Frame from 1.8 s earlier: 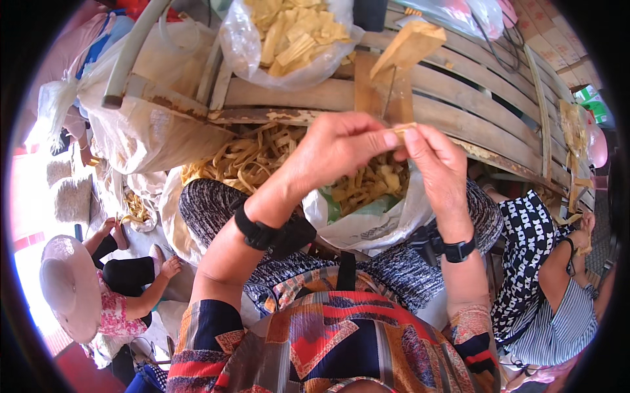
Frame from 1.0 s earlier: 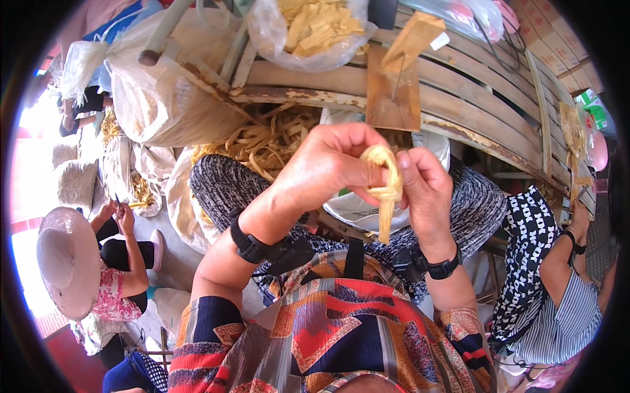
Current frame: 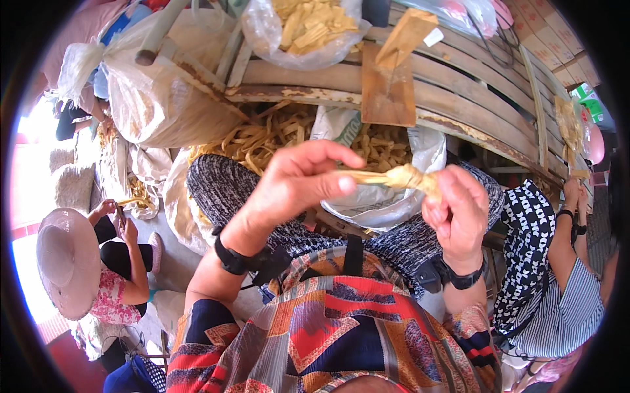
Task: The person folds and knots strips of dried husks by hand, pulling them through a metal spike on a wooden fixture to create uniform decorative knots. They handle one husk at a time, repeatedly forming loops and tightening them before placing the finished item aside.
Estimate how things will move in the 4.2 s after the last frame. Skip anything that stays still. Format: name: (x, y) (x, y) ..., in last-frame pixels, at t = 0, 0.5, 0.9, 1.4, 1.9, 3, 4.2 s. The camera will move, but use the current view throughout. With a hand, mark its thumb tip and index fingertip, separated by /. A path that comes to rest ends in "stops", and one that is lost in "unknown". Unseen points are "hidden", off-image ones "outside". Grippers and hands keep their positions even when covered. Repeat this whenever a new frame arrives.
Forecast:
pale yellow husk strip: (402, 178) (400, 183) (374, 190) (397, 154) (395, 177) (381, 172) (362, 169)
left hand: (360, 179)/(362, 168) (357, 189)/(361, 174) (354, 185)/(347, 175) (380, 180)/(400, 146) (370, 173)/(377, 166) (354, 157)/(361, 150) (343, 156)/(350, 130)
right hand: (437, 172)/(424, 200) (417, 172)/(389, 205) (390, 200)/(391, 217) (395, 170)/(385, 168) (394, 188)/(379, 183) (385, 180)/(376, 183) (382, 191)/(381, 195)

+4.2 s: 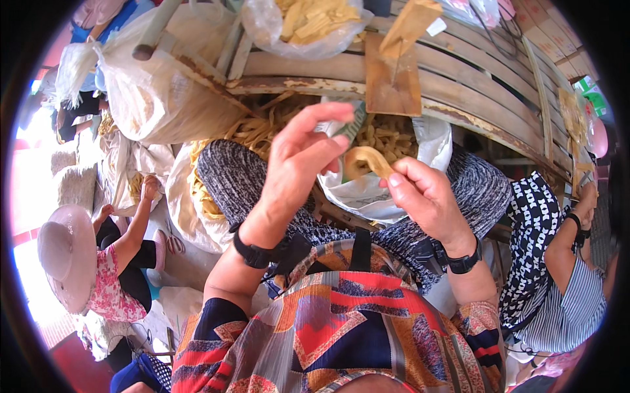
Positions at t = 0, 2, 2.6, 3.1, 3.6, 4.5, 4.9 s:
pale yellow husk strip: (366, 160) (406, 113) hidden hidden hidden hidden hidden
long pale yellow husk strip: hidden hidden (282, 150) (270, 127) (104, 200) (398, 174) (368, 192)
left hand: (347, 147)/(353, 121) (341, 44)/(339, 33) (299, 158)/(292, 156) (258, 133)/(260, 135) unknown
right hand: (388, 183)/(386, 187) (414, 118)/(422, 126) (399, 162)/(399, 160) (341, 129)/(325, 80) (313, 120)/(294, 61) (458, 158)/(440, 166) (410, 199)/(397, 202)

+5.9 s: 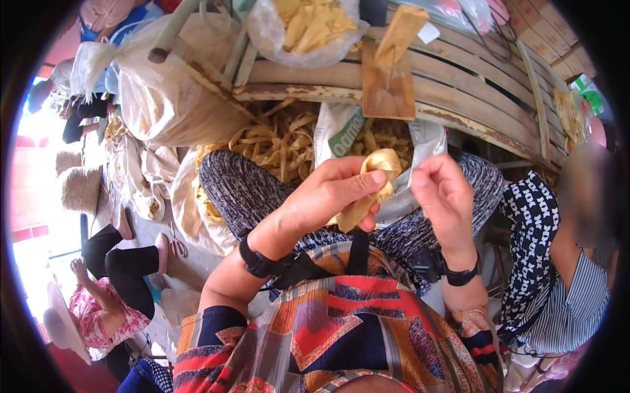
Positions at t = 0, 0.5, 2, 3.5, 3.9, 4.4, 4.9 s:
long pale yellow husk strip: (376, 177) (390, 166) (386, 144) (399, 144) (405, 157) (387, 96) (398, 92)
left hand: (386, 172)/(392, 186) (364, 161)/(362, 159) (377, 141)/(382, 135) (399, 163)/(395, 155) (373, 153)/(372, 148) (368, 94)/(362, 95) (389, 101)/(389, 95)
right hand: (404, 181)/(407, 170) (446, 145)/(423, 161) (420, 135)/(406, 145) (419, 155)/(414, 175) (425, 129)/(400, 158) (409, 101)/(407, 110) (424, 85)/(414, 91)

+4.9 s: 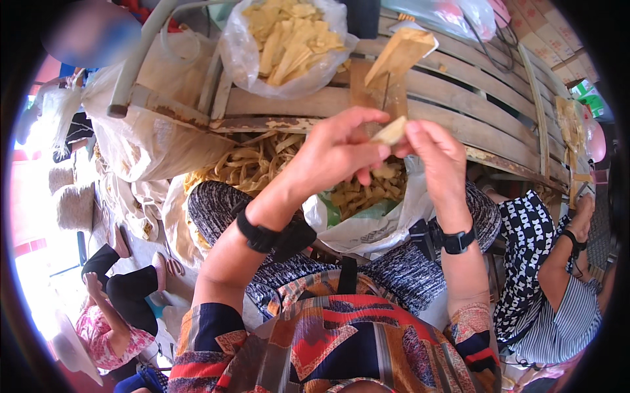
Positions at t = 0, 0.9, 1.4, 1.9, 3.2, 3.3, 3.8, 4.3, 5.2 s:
long pale yellow husk strip: (391, 133) (359, 215) (361, 204) (373, 226) (378, 210) (370, 223) (384, 111) (409, 154) (373, 220)
left hand: (380, 148)/(380, 137) (345, 225)/(360, 209) (366, 206)/(364, 188) (365, 214)/(380, 205) (360, 223)/(362, 214) (349, 215)/(348, 207) (365, 111)/(354, 110) (364, 174)/(371, 170) (366, 204)/(374, 186)
right hand: (421, 124)/(408, 126) (395, 212)/(381, 220) (386, 218)/(395, 192) (401, 227)/(402, 177) (381, 231)/(385, 236) (385, 229)/(392, 236) (404, 114)/(409, 124) (459, 131)/(441, 134) (394, 215)/(396, 166)

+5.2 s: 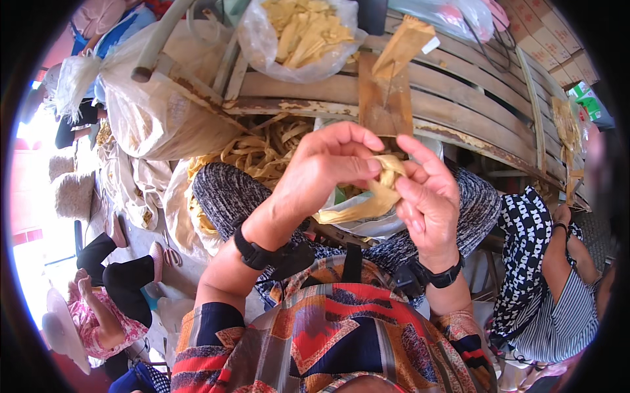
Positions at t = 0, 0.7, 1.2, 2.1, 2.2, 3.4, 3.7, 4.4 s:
long pale yellow husk strip: (384, 185) (389, 169) (383, 148) (413, 145) (384, 202) (399, 178) (407, 183) (369, 94)
left hand: (378, 168)/(384, 154) (356, 169)/(354, 166) (364, 143)/(360, 137) (371, 155)/(371, 156) (376, 171)/(373, 168) (389, 190)/(381, 190) (371, 180)/(368, 172) (364, 93)/(353, 95)
right hand: (404, 178)/(403, 137) (438, 168)/(419, 187) (407, 148)/(404, 172) (462, 133)/(446, 138) (431, 182)/(416, 186) (433, 183)/(423, 204) (434, 163)/(410, 173) (406, 103)/(415, 111)

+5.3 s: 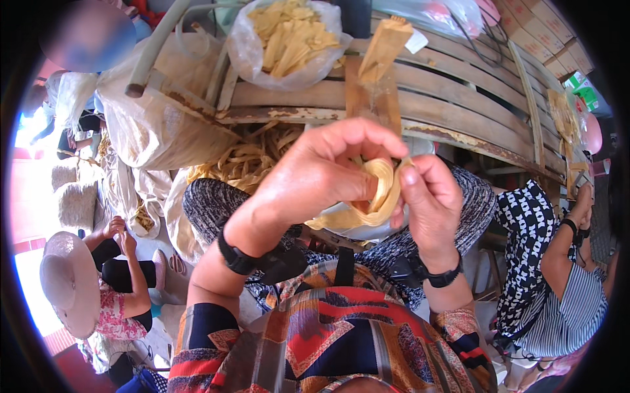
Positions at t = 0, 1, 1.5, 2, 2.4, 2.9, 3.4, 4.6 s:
long pale yellow husk strip: (380, 193) (376, 180) (384, 184) (361, 194) (377, 105) (390, 124) (375, 208) (391, 191)
left hand: (376, 183)/(397, 156) (369, 170)/(379, 180) (344, 193)/(348, 181) (338, 189)/(340, 178) (359, 106)/(349, 105) (362, 147)/(363, 138) (376, 193)/(384, 177) (368, 188)/(373, 183)
right hand: (411, 168)/(400, 168) (409, 184)/(405, 190) (422, 185)/(405, 208) (380, 194)/(386, 219) (393, 109)/(399, 118) (435, 108)/(419, 112) (406, 177)/(387, 194) (411, 190)/(400, 212)

